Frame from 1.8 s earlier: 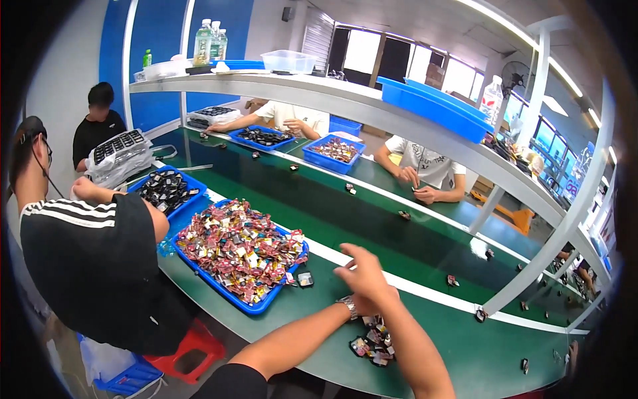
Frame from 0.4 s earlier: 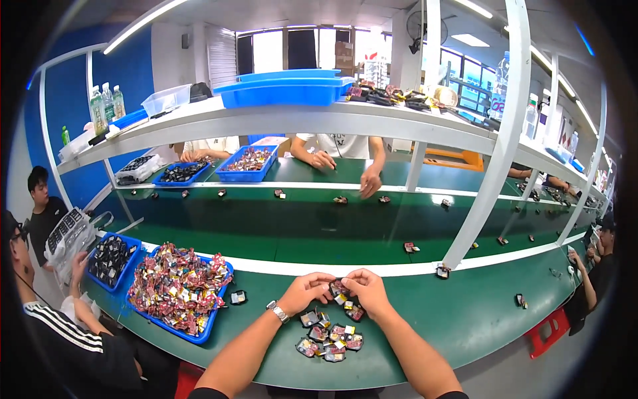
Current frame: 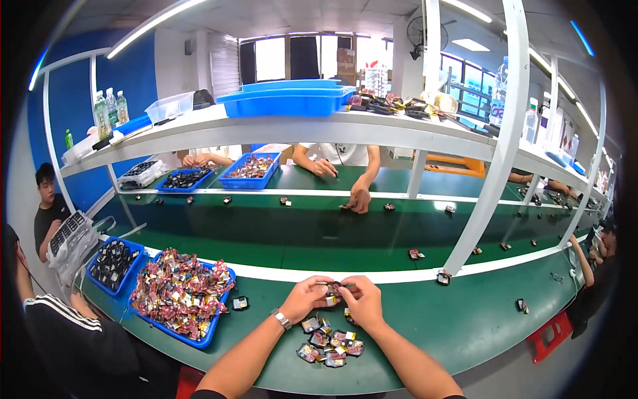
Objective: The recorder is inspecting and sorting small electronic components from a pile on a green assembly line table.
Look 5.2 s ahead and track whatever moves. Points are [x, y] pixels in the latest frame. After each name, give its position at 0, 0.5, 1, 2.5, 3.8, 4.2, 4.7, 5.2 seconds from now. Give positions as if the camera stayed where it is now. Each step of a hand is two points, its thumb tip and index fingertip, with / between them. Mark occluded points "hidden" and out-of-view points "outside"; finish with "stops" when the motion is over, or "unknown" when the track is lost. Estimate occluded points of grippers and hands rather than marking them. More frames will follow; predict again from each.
small black electronic module with red board: [333, 292] [347, 294] [340, 296] [352, 293] stops
right hand: [341, 289]/[344, 283] [338, 297]/[336, 291] [336, 302]/[335, 297] [330, 301]/[328, 294] [335, 296]/[334, 291] [337, 299]/[335, 294] [334, 296]/[334, 291] [333, 294]/[333, 289]

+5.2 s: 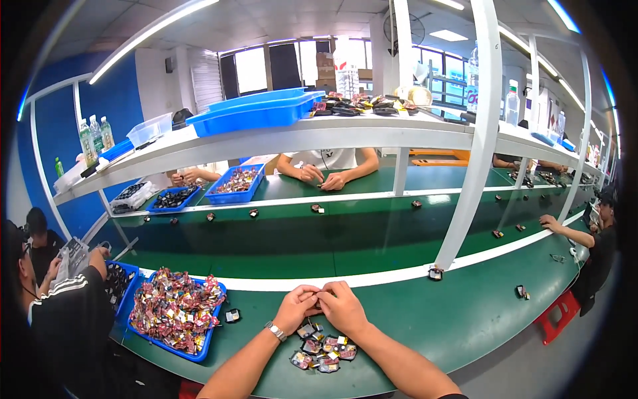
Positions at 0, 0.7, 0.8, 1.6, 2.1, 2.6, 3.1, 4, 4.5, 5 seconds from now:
small black electronic module with red board: [318, 299] [321, 301] [321, 301] [418, 256] stops
small black electronic module with red board: hidden hidden hidden [345, 321] [331, 306] [323, 299] stops
right hand: [321, 301]/[321, 295] [324, 297]/[326, 291] [324, 297]/[326, 292] [354, 295]/[364, 291] [337, 309]/[333, 293] [325, 300]/[323, 294] [327, 304]/[327, 299] [324, 304]/[324, 301] [322, 306]/[321, 301] [319, 305]/[317, 299]

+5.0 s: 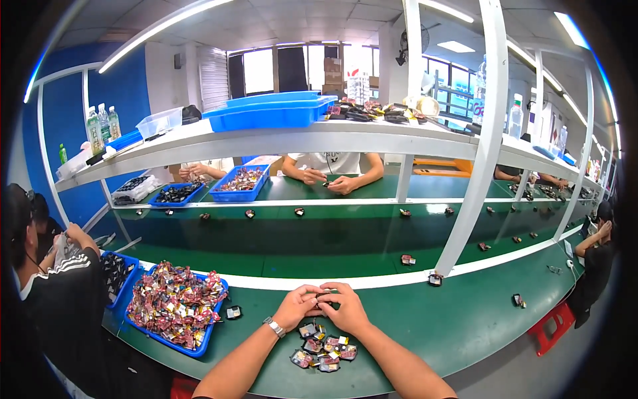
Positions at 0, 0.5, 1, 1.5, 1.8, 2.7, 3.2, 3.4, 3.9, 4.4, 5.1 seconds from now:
small black electronic module with red board: [322, 300] [324, 298] [321, 297] [319, 299] [319, 298] [344, 272] [380, 259] stops
small black electronic module with red board: [308, 330] [308, 330] [308, 330] [308, 330] [308, 330] [308, 330] [308, 330] [307, 329] [329, 314] [324, 303] [326, 303]
left hand: [315, 299]/[320, 291] [316, 299]/[319, 291] [315, 297]/[318, 290] [315, 297]/[319, 290] [316, 297]/[319, 291] [305, 287]/[307, 282] [307, 286]/[310, 283] [309, 287]/[311, 284] [324, 307]/[331, 301] [321, 302]/[325, 292] [323, 304]/[327, 293]
right hand: [321, 305]/[319, 299] [322, 304]/[319, 298] [325, 301]/[324, 296] [323, 302]/[323, 297] [324, 300]/[323, 296] [349, 266]/[353, 263] [325, 322]/[328, 303] [318, 335]/[315, 317] [337, 308]/[334, 296] [330, 309]/[325, 303] [332, 309]/[331, 304]

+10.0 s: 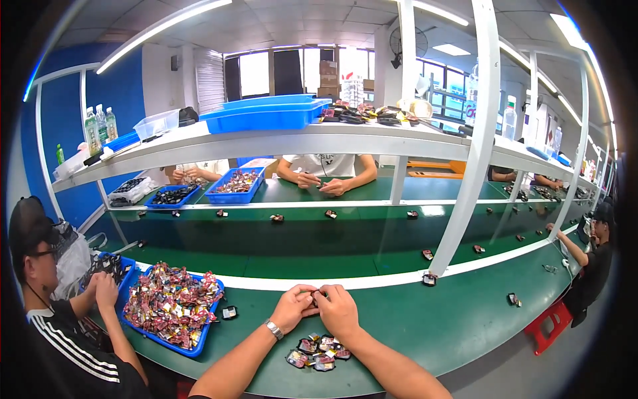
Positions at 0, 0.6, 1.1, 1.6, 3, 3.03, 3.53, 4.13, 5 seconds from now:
small black electronic module with red board: [315, 298] [339, 265] [408, 258] stops
small black electronic module with red board: [327, 343] [327, 343] [323, 345] [321, 310] [321, 306] [321, 305] [320, 310] [319, 301] [321, 297]
right hand: [320, 301]/[319, 296] [341, 270]/[343, 266] [329, 339]/[330, 333] [325, 300]/[327, 297] [326, 307]/[325, 303] [326, 308]/[324, 304] [325, 309]/[323, 305] [322, 307]/[321, 302] [319, 307]/[316, 300]

